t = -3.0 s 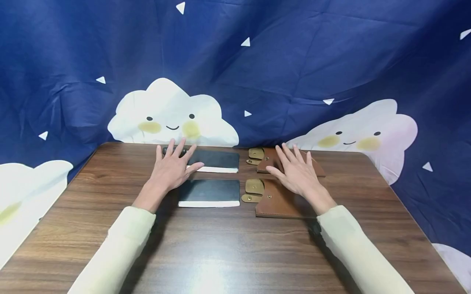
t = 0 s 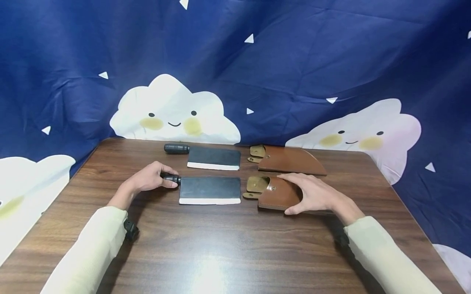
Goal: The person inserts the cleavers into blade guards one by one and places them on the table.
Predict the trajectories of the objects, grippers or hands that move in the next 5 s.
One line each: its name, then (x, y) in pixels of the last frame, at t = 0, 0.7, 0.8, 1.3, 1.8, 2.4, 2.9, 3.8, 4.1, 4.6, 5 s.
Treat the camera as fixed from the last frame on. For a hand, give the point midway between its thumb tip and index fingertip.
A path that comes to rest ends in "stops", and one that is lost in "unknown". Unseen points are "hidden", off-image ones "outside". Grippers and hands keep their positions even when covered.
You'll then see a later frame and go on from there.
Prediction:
black-handled cleaver: (205, 187) (209, 182) (210, 182) (213, 180) (214, 175) stops
rectangular brown leather blade guard: (291, 194) (287, 189) (286, 189) (283, 186) (281, 183) (280, 180) (277, 179) (264, 180) (263, 180) (257, 182) (254, 181)
left hand: (184, 182) (188, 175) (189, 174) (191, 172) (190, 166) (191, 162) (190, 162) (199, 162) (201, 163) (205, 164) (208, 163)
right hand: (287, 193) (282, 190) (281, 189) (277, 186) (276, 182) (276, 180) (271, 179) (259, 179) (257, 180) (251, 181) (248, 180)

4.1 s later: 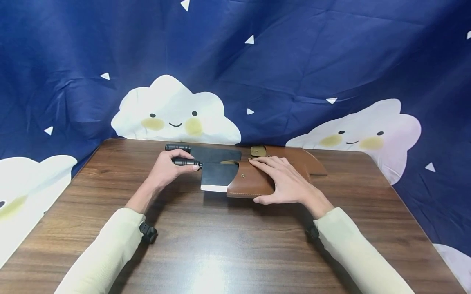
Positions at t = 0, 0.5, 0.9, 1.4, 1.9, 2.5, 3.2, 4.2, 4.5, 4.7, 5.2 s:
black-handled cleaver: (217, 173) (216, 173) (216, 172) (217, 170) (217, 169) (214, 166) (216, 166) (216, 180) (216, 181) (216, 181) (212, 182)
rectangular brown leather blade guard: (263, 180) (258, 181) (255, 181) (252, 181) (248, 183) (247, 184) (246, 183) (247, 196) stops
left hand: (202, 163) (205, 164) (209, 163) (211, 163) (214, 165) (219, 164) (221, 165) (218, 178) (218, 179) (218, 180) (214, 172)
right hand: (258, 180) (252, 181) (249, 180) (246, 180) (242, 182) (240, 183) (240, 183) (239, 195) (238, 197) (239, 197) (246, 184)

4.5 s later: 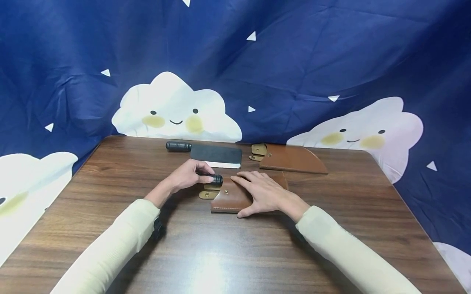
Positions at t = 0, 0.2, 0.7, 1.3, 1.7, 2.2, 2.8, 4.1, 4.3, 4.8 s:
left hand: (219, 177) (219, 178) (215, 170) (192, 146) (187, 139) (189, 143) (191, 145) (189, 147) (188, 145) (193, 142)
right hand: (239, 195) (240, 195) (247, 182) (270, 160) (279, 156) (283, 159) (283, 159) (280, 161) (279, 161) (275, 162)

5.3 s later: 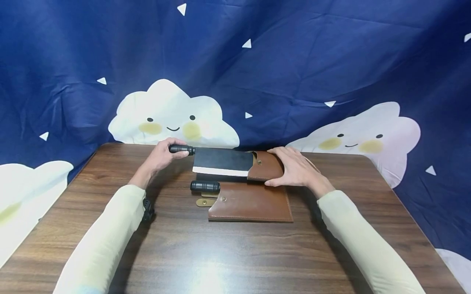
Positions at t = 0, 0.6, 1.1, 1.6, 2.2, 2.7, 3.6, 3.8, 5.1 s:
curved brown leather blade guard: (278, 167) (278, 167) (275, 166) (273, 167) (271, 167) (266, 167) (264, 167) (264, 167) (256, 167)
left hand: (193, 149) (194, 152) (197, 151) (198, 152) (200, 152) (202, 153) (204, 153) (204, 153) (213, 153)
right hand: (272, 168) (272, 167) (268, 167) (266, 168) (262, 168) (257, 167) (256, 167) (256, 167) (247, 167)

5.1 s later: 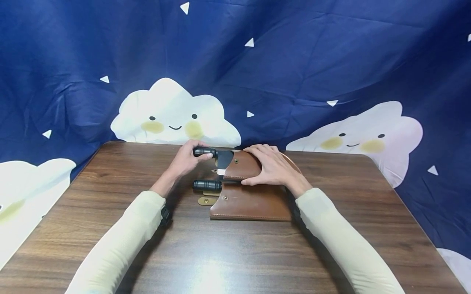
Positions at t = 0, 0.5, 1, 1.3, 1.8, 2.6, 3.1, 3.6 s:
curved brown leather blade guard: (258, 166) (257, 167) (257, 166) (256, 164) (255, 163) (248, 162) (245, 163) (245, 165)
right hand: (249, 167) (246, 168) (245, 166) (244, 165) (243, 163) (240, 162) (237, 163) (238, 165)

